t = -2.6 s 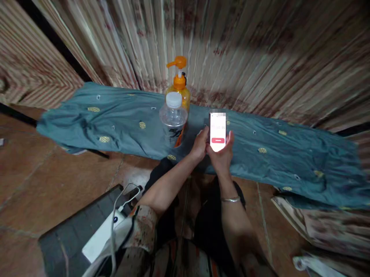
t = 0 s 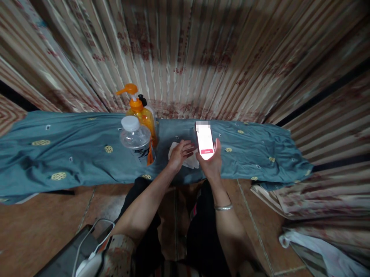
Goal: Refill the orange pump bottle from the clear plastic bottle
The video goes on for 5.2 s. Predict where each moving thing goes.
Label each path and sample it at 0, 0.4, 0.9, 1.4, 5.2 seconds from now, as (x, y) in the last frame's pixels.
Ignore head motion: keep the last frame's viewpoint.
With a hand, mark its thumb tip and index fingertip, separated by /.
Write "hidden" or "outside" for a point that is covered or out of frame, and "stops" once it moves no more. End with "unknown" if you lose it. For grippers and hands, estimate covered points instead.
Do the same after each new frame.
smartphone: (205, 140) (251, 153) (262, 152) (273, 152) (274, 158)
right hand: (197, 154)/(216, 139) (242, 161)/(261, 155) unknown

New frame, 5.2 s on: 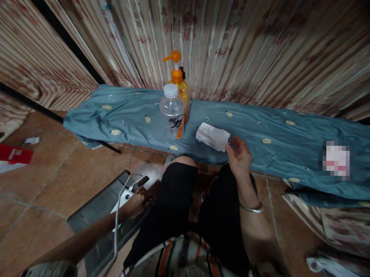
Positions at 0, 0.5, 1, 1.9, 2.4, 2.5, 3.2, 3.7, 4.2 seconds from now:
white bottle cap: (171, 90) (171, 90) (171, 90) (171, 90) (172, 95) (172, 95) (167, 88) (166, 86) (163, 87)
right hand: (225, 144)/(231, 137) (226, 144)/(231, 138) (226, 144)/(230, 138) (211, 140)/(213, 135) (193, 115)/(198, 102) (189, 111)/(194, 97) (164, 98)/(178, 95) (166, 97)/(171, 93) (166, 102)/(166, 91)

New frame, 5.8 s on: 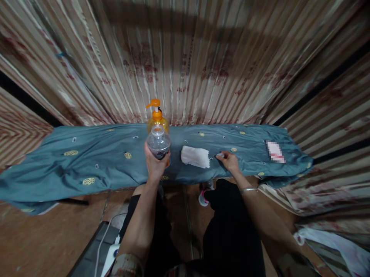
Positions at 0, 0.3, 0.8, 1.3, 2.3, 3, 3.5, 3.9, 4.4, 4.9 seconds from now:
orange bottle: (158, 124) (158, 124) (158, 124) (144, 123) (193, 127) (203, 147) stops
orange pump head with tube: (156, 109) (156, 109) (156, 109) (156, 110) (213, 97) (208, 130) stops
left hand: (169, 153)/(147, 140) (169, 154)/(146, 140) (170, 155)/(146, 141) (169, 155)/(146, 141) (201, 170)/(182, 146) (200, 164)/(188, 150) stops
right hand: (216, 154)/(217, 154) (218, 156)/(221, 151) (195, 144)/(198, 137) (151, 122)/(155, 111) (200, 108)/(204, 107) (194, 142)/(193, 138) (194, 140)/(197, 137) stops

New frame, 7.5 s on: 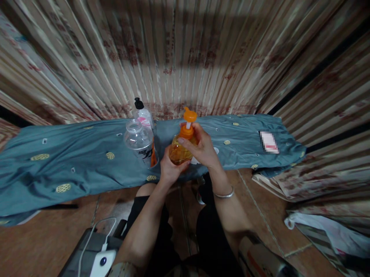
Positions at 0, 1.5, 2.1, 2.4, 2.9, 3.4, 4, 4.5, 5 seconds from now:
orange pump head with tube: (188, 124) (189, 123) (190, 123) (190, 123) (190, 124) (190, 125) (234, 75) (340, 14) outside
right hand: (176, 138)/(181, 129) (177, 135)/(185, 128) (179, 134)/(184, 129) (177, 136)/(186, 128) (176, 137)/(185, 127) (180, 136)/(182, 130) (203, 99)/(215, 92) (260, 61)/(272, 65) (300, 61)/(298, 66)

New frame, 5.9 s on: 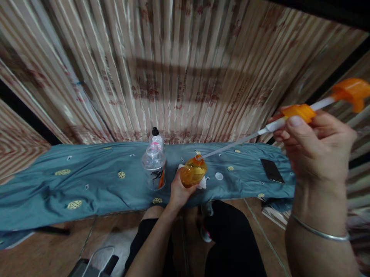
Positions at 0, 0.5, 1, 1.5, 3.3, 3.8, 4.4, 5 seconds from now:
clear plastic bottle: (154, 168) (154, 168) (154, 168) (154, 168) (155, 165) (157, 166) (162, 169) (175, 167)
orange bottle: (194, 172) (192, 172) (191, 173) (188, 172) (195, 160) stops
orange pump head with tube: (321, 104) (279, 135) (213, 152) (213, 157) (214, 160) stops
left hand: (197, 184)/(186, 169) (196, 184)/(185, 169) (195, 184)/(183, 170) (195, 183)/(181, 170) (160, 177)/(153, 174) (167, 185)/(155, 177) (172, 192)/(161, 181) (152, 179)/(168, 177)
right hand: (278, 117)/(281, 117) (259, 133)/(266, 133) (214, 155)/(209, 150) (213, 161)/(213, 150) (188, 174)/(196, 168) (197, 174)/(213, 157) (152, 186)/(168, 150) (165, 171)/(180, 144)

